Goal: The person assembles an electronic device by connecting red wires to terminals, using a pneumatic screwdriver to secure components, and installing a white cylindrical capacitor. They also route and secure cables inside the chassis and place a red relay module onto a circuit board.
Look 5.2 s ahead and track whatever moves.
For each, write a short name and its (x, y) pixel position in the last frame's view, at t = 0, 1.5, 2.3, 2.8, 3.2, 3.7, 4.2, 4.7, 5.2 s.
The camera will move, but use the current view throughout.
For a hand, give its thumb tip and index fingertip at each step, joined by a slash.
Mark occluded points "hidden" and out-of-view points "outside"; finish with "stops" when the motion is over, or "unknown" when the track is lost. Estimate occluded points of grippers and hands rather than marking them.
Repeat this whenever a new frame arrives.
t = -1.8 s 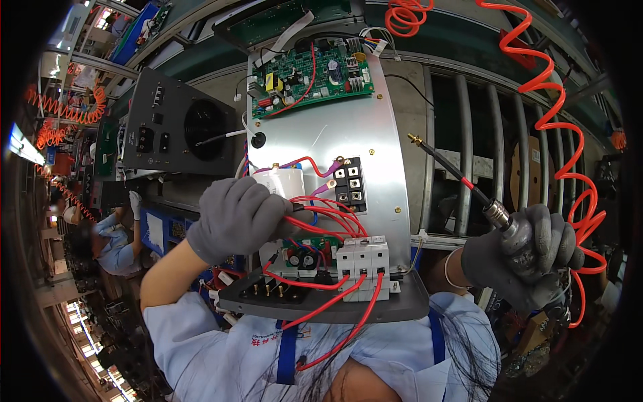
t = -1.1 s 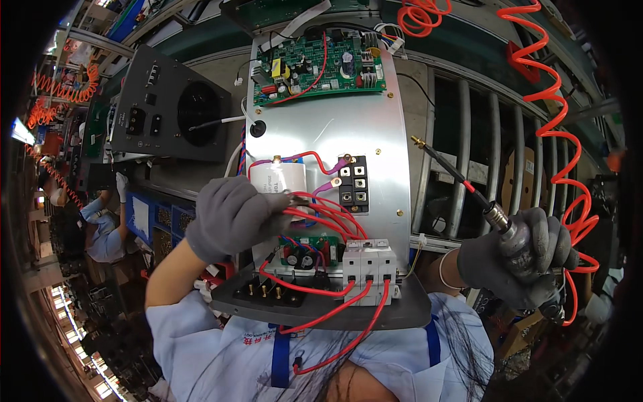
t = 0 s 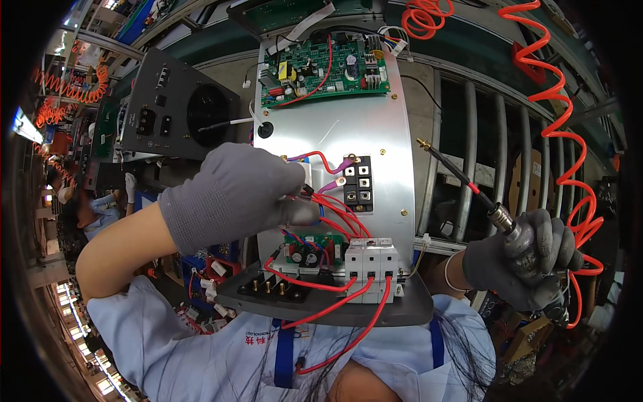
pneumatic screwdriver: (521, 244) (528, 262) (532, 281) (527, 267) (519, 263) (463, 216) (439, 200) (464, 127) (472, 108)
red wire with ring terminal: hidden (356, 231) (388, 201) (390, 198) (389, 196) (386, 195) (386, 193) (401, 193) (399, 193)
red wire bundle with white connector: (332, 208) (351, 220) (336, 192) stops
brass screw: (422, 144) (441, 155) (447, 168) (432, 160) (389, 179) hidden hidden hidden hidden
left hand: (286, 210)/(278, 193) (335, 231)/(313, 217) (377, 162)/(370, 150) (388, 172)/(374, 182) (390, 169)/(379, 165) (388, 170)/(377, 165) (394, 170)/(378, 165) (393, 162)/(391, 157) (388, 138)/(390, 134)
right hand: (558, 280)/(573, 258) (556, 294)/(573, 276) (557, 321)/(580, 302) (558, 308)/(565, 288) (546, 296)/(573, 253) (431, 229)/(482, 119) (376, 207)/(416, 99) (368, 129)/(371, 56) (376, 125)/(376, 51)

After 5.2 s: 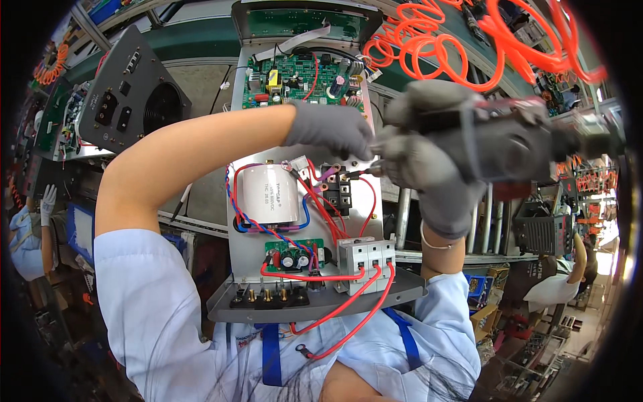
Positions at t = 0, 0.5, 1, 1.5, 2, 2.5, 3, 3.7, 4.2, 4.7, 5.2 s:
pneumatic screwdriver: (482, 144) (485, 215) (478, 218) (482, 216) (481, 215) (479, 215) (484, 224) (483, 222) (480, 216) (487, 233) (486, 238)
red wire bundle with white connector: (320, 202) (320, 202) (320, 202) (320, 202) (320, 202) (320, 202) (320, 202) (320, 202) (320, 202) (322, 204) (307, 228)
brass screw: hidden hidden hidden hidden hidden hidden (376, 109) hidden hidden (401, 130) (395, 136)
left hand: (362, 157)/(360, 153) (370, 108)/(379, 124) (364, 106)/(363, 125) (359, 104)/(363, 129) (368, 96)/(370, 122) (364, 86)/(367, 117) (367, 92)/(368, 113) (379, 101)/(376, 133) (377, 106)/(366, 136) (306, 180)/(300, 159) (280, 228)/(241, 236)
right hand: (408, 145)/(419, 89) (527, 256)/(526, 233) (506, 244)/(538, 212) (504, 244)/(540, 212) (506, 240)/(540, 207) (504, 243)/(543, 215) (511, 253)/(541, 224) (510, 246)/(543, 218) (509, 236)/(532, 204) (521, 268)/(520, 250) (519, 273)/(527, 250)

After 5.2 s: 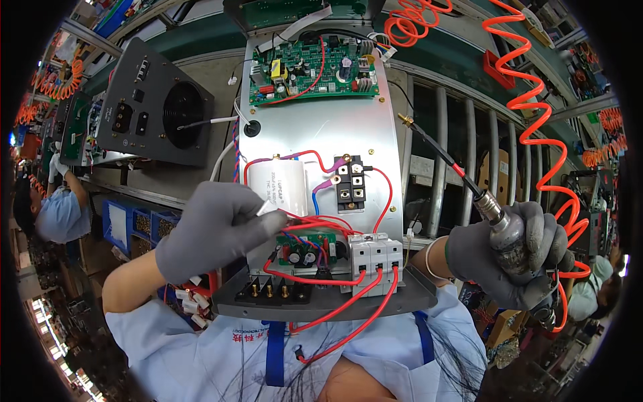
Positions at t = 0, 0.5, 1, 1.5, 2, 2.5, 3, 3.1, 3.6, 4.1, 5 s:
pneumatic screwdriver: (510, 239) (511, 231) (520, 240) (523, 250) (520, 262) (518, 263) (525, 263) (524, 259) (521, 243) (522, 251) (521, 245)
red wire with ring terminal: hidden hidden hidden (387, 203) (377, 201) (372, 204) (366, 208) (365, 208) (305, 241) (312, 231) (324, 212)
red wire bundle with white connector: (311, 222) (332, 191) (340, 203) (346, 213) (346, 213) (352, 225) (337, 210) (332, 212) (332, 212) (330, 208) (311, 238)
brass screw: (405, 119) (405, 117) (431, 125) (441, 132) (429, 143) (423, 145) (447, 147) (447, 147) (424, 142) (423, 149) (415, 152)
left hand: (280, 223)/(243, 231) (301, 208)/(316, 184) (353, 192)/(353, 173) (365, 176)/(355, 168) (366, 188)/(344, 183) (336, 181)/(329, 169) (307, 181)/(301, 171) (342, 190)/(327, 181) (254, 251)/(241, 239) (296, 184)/(272, 159) (269, 241)/(251, 235)
right hand: (542, 287)/(555, 260) (544, 280)/(557, 252) (552, 284)/(565, 262) (558, 290)/(566, 274) (556, 311)/(561, 290) (557, 303)/(573, 285) (551, 305)/(569, 287) (552, 302)/(568, 284) (561, 283)/(572, 267) (565, 290)/(575, 266) (556, 282)/(564, 260)

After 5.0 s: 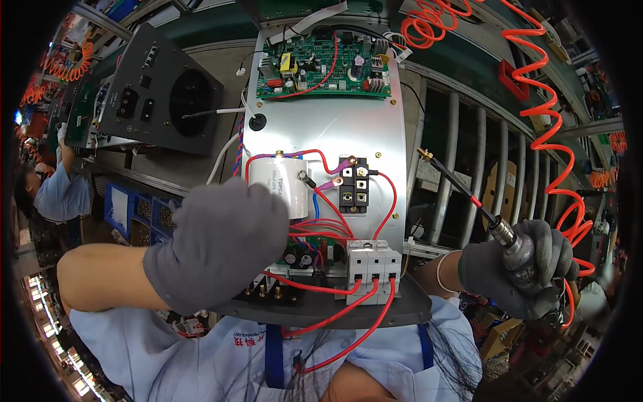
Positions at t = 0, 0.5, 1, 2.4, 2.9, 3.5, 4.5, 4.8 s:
pneumatic screwdriver: (520, 256) (521, 262) (522, 262) (524, 276) (517, 280) (462, 252) (467, 171) (473, 155)
red wire with ring terminal: (330, 204) (348, 217) (330, 216) (393, 204) (389, 207) (391, 206) (401, 206) (396, 203)
red wire bundle with white connector: (313, 229) (311, 216) stops
brass screw: (424, 154) (434, 157) (441, 155) (446, 161) (374, 186) hidden hidden hidden
left hand: (272, 228)/(255, 220) (307, 187)/(309, 179) (305, 219)/(266, 212) (391, 182)/(377, 170) (381, 188)/(369, 181) (387, 188)/(370, 183) (388, 183)/(393, 165) (390, 174)/(388, 158)
right hand: (553, 296)/(562, 275) (558, 301)/(572, 281) (557, 298)/(569, 278) (558, 316)/(557, 302) (545, 324)/(557, 279) (441, 269)/(485, 178) (371, 172)/(409, 105) (390, 154)/(418, 88)

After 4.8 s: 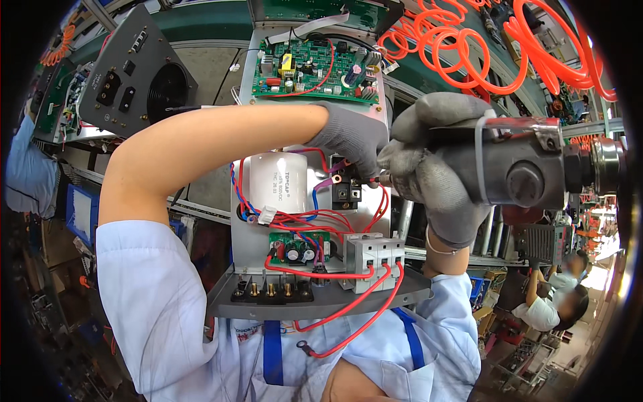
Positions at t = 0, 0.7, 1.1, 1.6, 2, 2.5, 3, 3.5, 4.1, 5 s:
pneumatic screwdriver: (482, 161) (490, 212) (486, 215) (484, 213) (495, 227) (489, 222) (495, 224) (502, 252) (506, 273) (486, 225)
red wire with ring terminal: hidden hidden hidden hidden hidden (309, 234) (361, 198) (378, 213) (376, 217) (373, 216)
brass screw: hidden hidden hidden (388, 122) (407, 119) (388, 123) (400, 128) (387, 189) (369, 207) hidden
left hand: (373, 177)/(368, 162) (373, 95)/(374, 121) (385, 97)/(385, 120) (386, 101)/(385, 128) (290, 202)/(279, 180) (241, 248)/(243, 239) (318, 173)/(317, 160) (367, 200)/(366, 192) (373, 206)/(366, 189) (371, 203)/(374, 182)
right hand: (416, 158)/(435, 103) (525, 256)/(525, 231) (524, 255)/(526, 229) (529, 263)/(531, 233) (532, 268)/(538, 252) (529, 264)/(528, 243) (531, 260)/(537, 242) (543, 283)/(545, 263) (535, 300)/(543, 272) (441, 230)/(464, 151)

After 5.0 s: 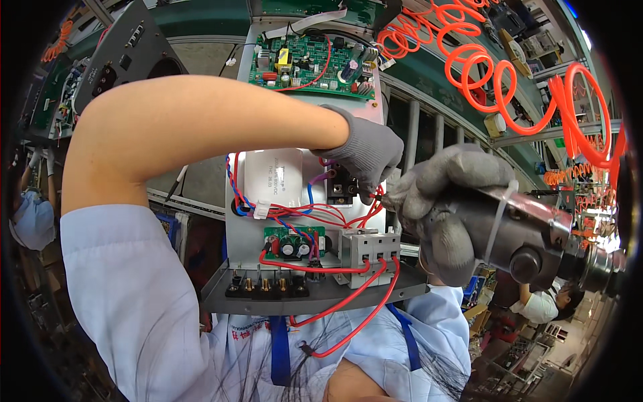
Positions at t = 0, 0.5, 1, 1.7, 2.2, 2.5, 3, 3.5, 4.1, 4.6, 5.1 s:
pneumatic screwdriver: (487, 221) (480, 192) (508, 216) (487, 196) (490, 198) (489, 190) (487, 191) (480, 130) (431, 120) (498, 218) (493, 211)
brass screw: hidden hidden hidden (357, 115) (363, 111) (346, 150) (340, 157) hidden hidden hidden hidden
left hand: (367, 199)/(370, 177) (374, 201)/(396, 192) (346, 95)/(358, 96) (351, 94)/(356, 112) (339, 142)/(334, 134) (314, 172)/(314, 165) (316, 171)/(306, 162) (318, 175)/(309, 159) (326, 138)/(322, 116) (105, 217)/(98, 217) (97, 231)/(92, 227)
right hand: (442, 226)/(465, 146) (407, 186)/(434, 120) (533, 240)/(577, 195) (506, 214)/(549, 179) (514, 215)/(553, 164) (487, 195)/(508, 121) (451, 186)/(469, 112) (411, 105)/(421, 66) (454, 109)/(451, 69) (523, 177)/(523, 126) (529, 243)/(551, 178)

